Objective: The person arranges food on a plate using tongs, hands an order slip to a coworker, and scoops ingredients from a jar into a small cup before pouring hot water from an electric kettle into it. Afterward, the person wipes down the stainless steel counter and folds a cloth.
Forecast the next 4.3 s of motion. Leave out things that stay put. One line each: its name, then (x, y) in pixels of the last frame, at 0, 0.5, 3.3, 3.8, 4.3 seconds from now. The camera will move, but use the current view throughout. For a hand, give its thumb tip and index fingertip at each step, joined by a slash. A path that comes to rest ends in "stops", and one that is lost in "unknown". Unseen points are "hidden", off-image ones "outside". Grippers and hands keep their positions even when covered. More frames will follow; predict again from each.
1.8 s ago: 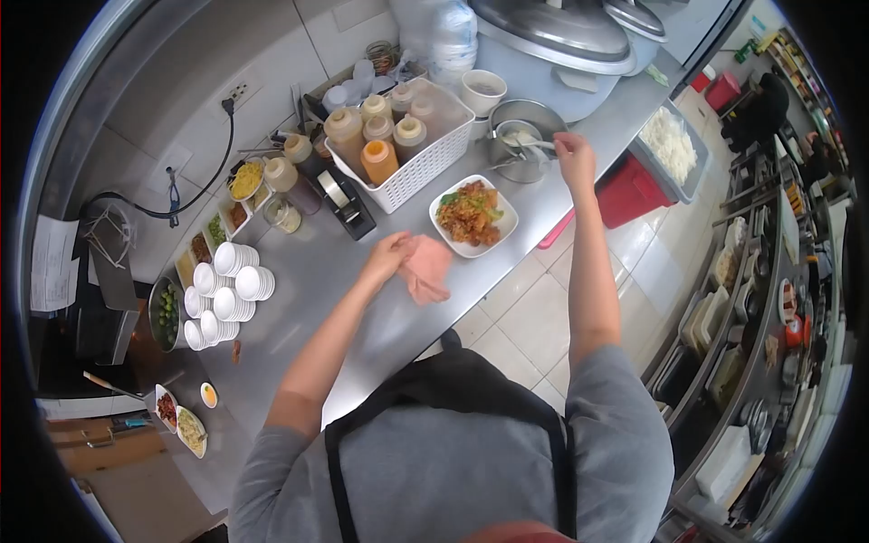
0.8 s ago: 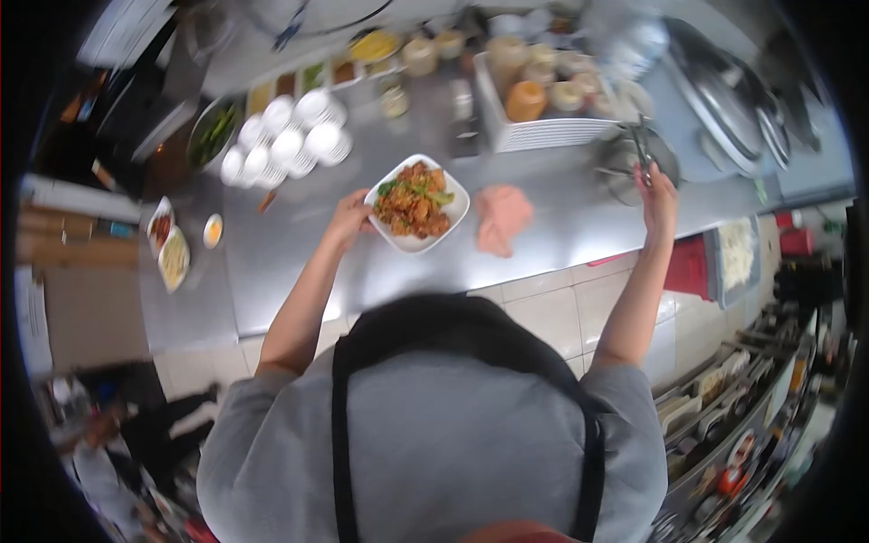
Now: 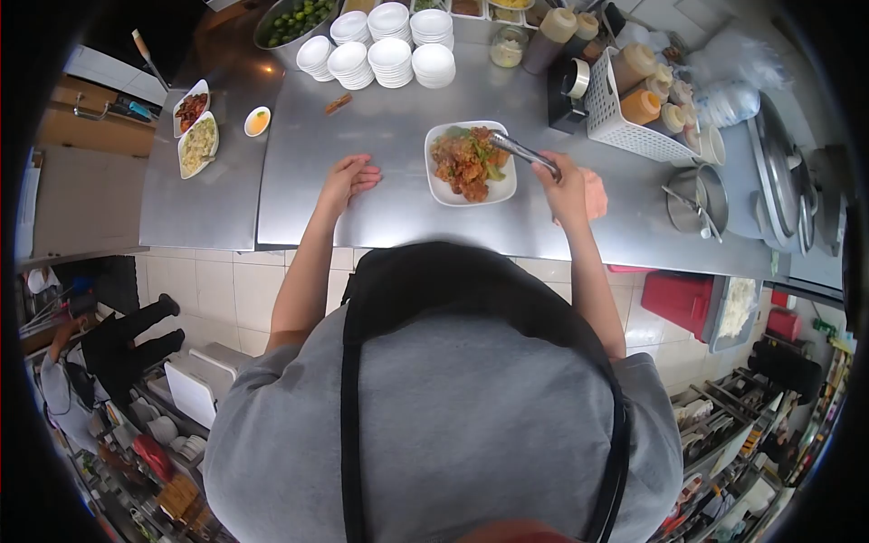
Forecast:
metal tongs: (524, 152) (520, 158) (517, 179) (513, 170) (515, 155)
green bok choy: (489, 162) (489, 162) (487, 158) (484, 158) (478, 143)
right hand: (538, 161)/(540, 150) (535, 167)/(538, 153) (539, 186)/(539, 176) (528, 174)/(531, 167) (531, 158)/(537, 152)

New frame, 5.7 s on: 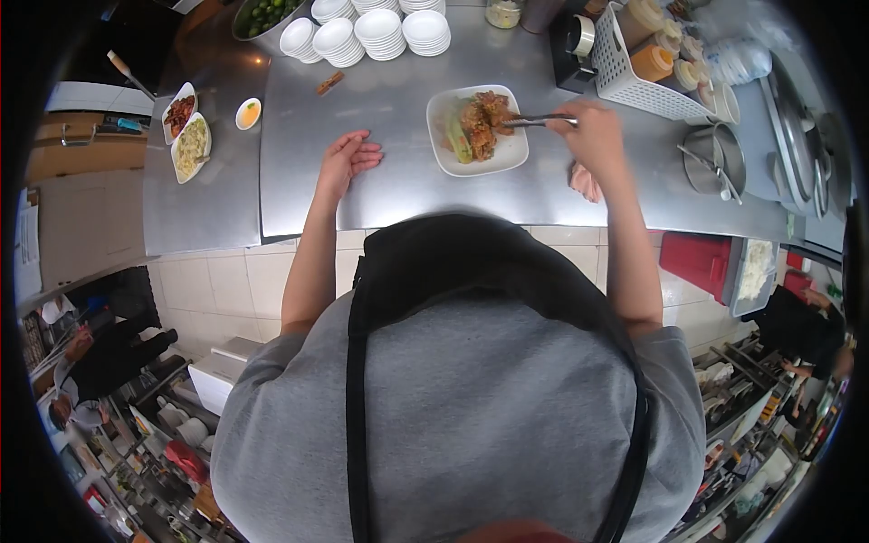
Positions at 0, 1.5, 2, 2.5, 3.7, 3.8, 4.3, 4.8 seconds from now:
metal tongs: (535, 121) (496, 119) (507, 121) (500, 124) (465, 145) (466, 144) (562, 109) (558, 106)
green bok choy: (459, 138) (459, 138) (459, 138) (458, 134) (470, 120) (470, 120) (470, 120) (483, 127)
right hand: (554, 121)/(560, 114) (502, 117)/(509, 111) (512, 118)/(519, 114) (511, 122)/(513, 113) (488, 151)/(480, 142) (491, 146)/(484, 136) (570, 114)/(577, 105) (568, 114)/(574, 104)

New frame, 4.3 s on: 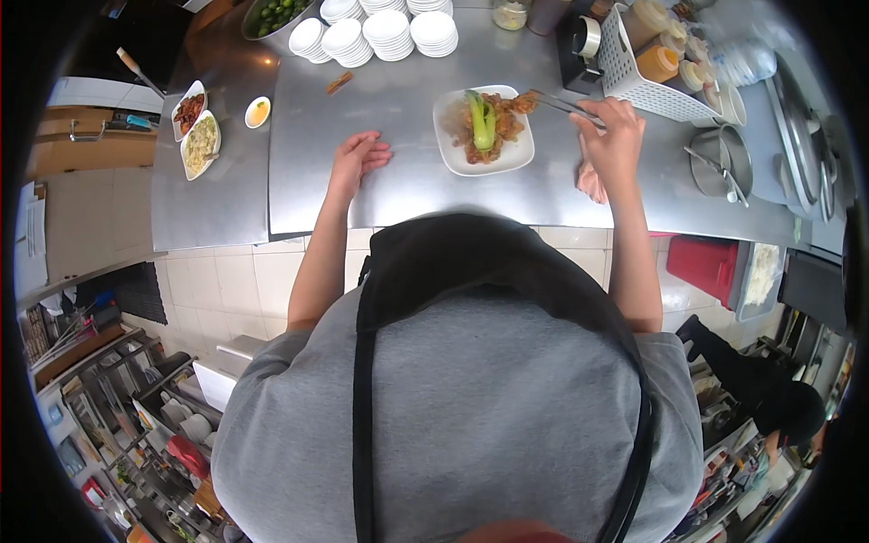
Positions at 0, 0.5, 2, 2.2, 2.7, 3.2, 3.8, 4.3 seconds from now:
metal tongs: (568, 109) (562, 105) (519, 104) (521, 108) (523, 108) (542, 122) (493, 88) (527, 110)
green bok choy: (481, 122) (489, 126) (498, 136) (497, 129) (480, 101) (489, 124) stops
left hand: (372, 133)/(380, 131) (473, 152)/(476, 140) (497, 144)/(498, 125) (494, 136)/(491, 122) (473, 88)/(464, 82) (484, 145)/(478, 134) (428, 106)/(425, 102) (433, 108)/(431, 101)
right hand: (575, 113)/(583, 104) (574, 113)/(580, 103) (533, 109)/(538, 101) (536, 111)/(541, 104) (541, 110)/(545, 103) (560, 124)/(566, 118) (509, 90)/(513, 86) (539, 113)/(544, 106)

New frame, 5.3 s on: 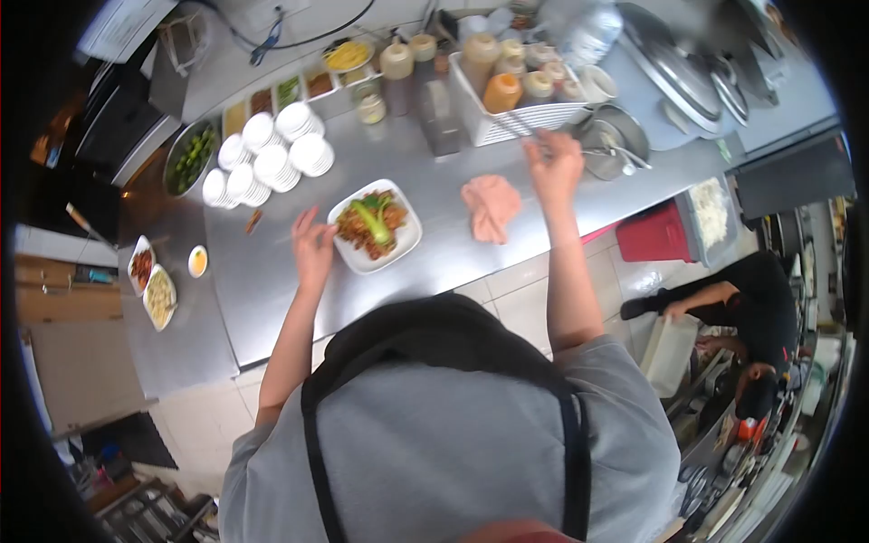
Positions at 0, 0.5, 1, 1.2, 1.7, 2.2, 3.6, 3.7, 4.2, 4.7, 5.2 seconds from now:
white square plate of stir-fry: (373, 225) (373, 225) (373, 225) (373, 225) (373, 225) (373, 225) (373, 225) (373, 225) (372, 227) (353, 245) (357, 242)
pink cloth: (490, 206) (490, 206) (495, 203) (521, 190) (510, 192) (480, 197) (480, 197) (480, 197) (513, 187) (437, 191) (358, 162)
metal tongs: (521, 133) (588, 121) (586, 134) stops
green bok choy: (372, 221) (372, 221) (372, 221) (372, 221) (372, 221) (372, 221) (372, 221) (372, 221) (373, 220) (358, 241) (361, 238)
left hand: (334, 227)/(329, 225) (464, 224)/(465, 201) (487, 215)/(488, 202) (507, 213)/(499, 181) (180, 133)/outside (150, 284)/(201, 207) (170, 281)/(212, 223) (213, 258)/(253, 225) (360, 259)/(355, 245) (315, 233)/(321, 226) (317, 227)/(322, 220)
right hand: (525, 145)/(535, 134) (587, 119)/(603, 117) (507, 195)/(507, 186) (533, 176)/(536, 166) (497, 163)/(503, 159) unknown

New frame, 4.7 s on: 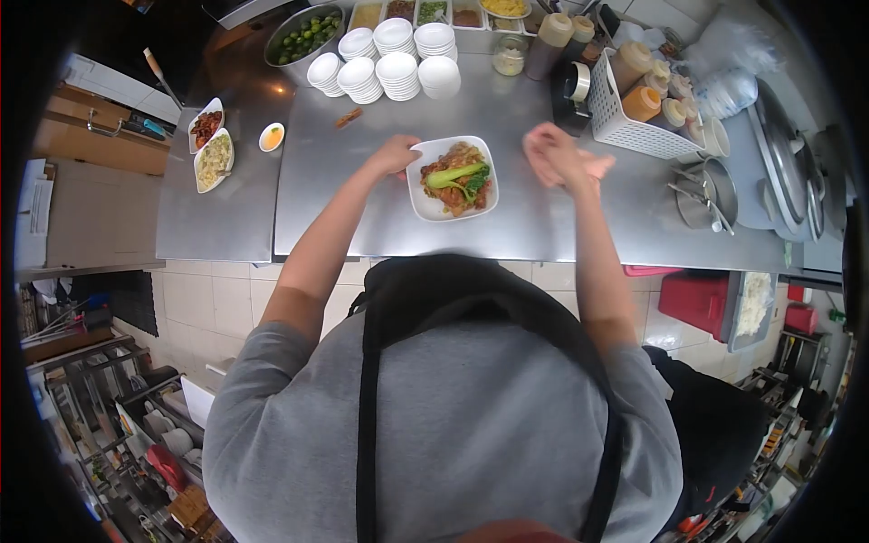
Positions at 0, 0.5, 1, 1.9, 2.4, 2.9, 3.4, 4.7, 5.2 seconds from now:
white square plate of stir-fry: (452, 178) (460, 180) (461, 175) (460, 171) (446, 176) (428, 177) (429, 175) (409, 144) (438, 156)
pink cloth: (557, 163) (489, 103) (505, 110) (512, 153) (535, 159) (500, 136) (557, 274) (365, 209) (644, 253)
green bok choy: (458, 176) (461, 175) (462, 171) (462, 168) (449, 169) (433, 168) (433, 168) (411, 134) (443, 149)
left hand: (418, 151)/(425, 147) (422, 146)/(428, 143) (421, 156)/(429, 147) (420, 159)/(426, 149) (407, 178)/(411, 162) (394, 178)/(395, 164) (395, 178)/(398, 164) (369, 159)/(372, 144) (404, 168)/(404, 155)
right hand: (536, 135)/(535, 132) (466, 129)/(466, 125) (487, 140)/(495, 137) (517, 161)/(511, 164) (542, 136)/(530, 133) (500, 129)/(507, 101) (575, 252)/(567, 239) (372, 225)/(361, 215) (652, 240)/(645, 233)

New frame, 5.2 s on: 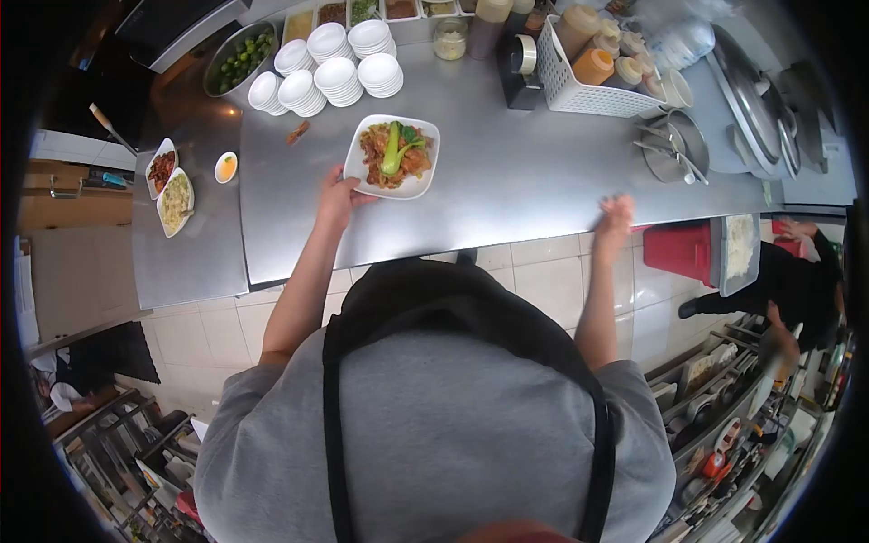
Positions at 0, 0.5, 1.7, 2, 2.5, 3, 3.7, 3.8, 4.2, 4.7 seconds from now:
white square plate of stir-fry: (391, 156) (402, 170) (404, 169) (395, 168) (385, 170) (382, 170) (289, 201) (277, 207) (295, 177) (385, 160)
pink cloth: (618, 217) (566, 170) (452, 127) (457, 103) (494, 115) (629, 262) (475, 165) (450, 141) (350, 217) (594, 212)
green bok choy: (394, 148) (401, 163) (401, 162) (390, 161) (383, 164) (377, 162) (280, 197) (269, 203) (286, 172) (381, 150)
left hand: (359, 175)/(356, 161) (350, 184)/(350, 180) (354, 153)/(365, 142) (347, 167)/(354, 153) (339, 171)/(344, 159) (342, 183)/(348, 169) (267, 238)/(272, 221) (259, 245)/(262, 228) (274, 218)/(279, 201) (351, 183)/(360, 172)
right hand: (624, 203)/(616, 197) (611, 137)/(607, 138) (398, 123)/(398, 119) (434, 63)/(439, 53) (464, 112)/(484, 89) (645, 236)/(643, 236) (435, 174)/(446, 133) (402, 150)/(411, 114) (326, 249)/(312, 227) (586, 205)/(603, 190)

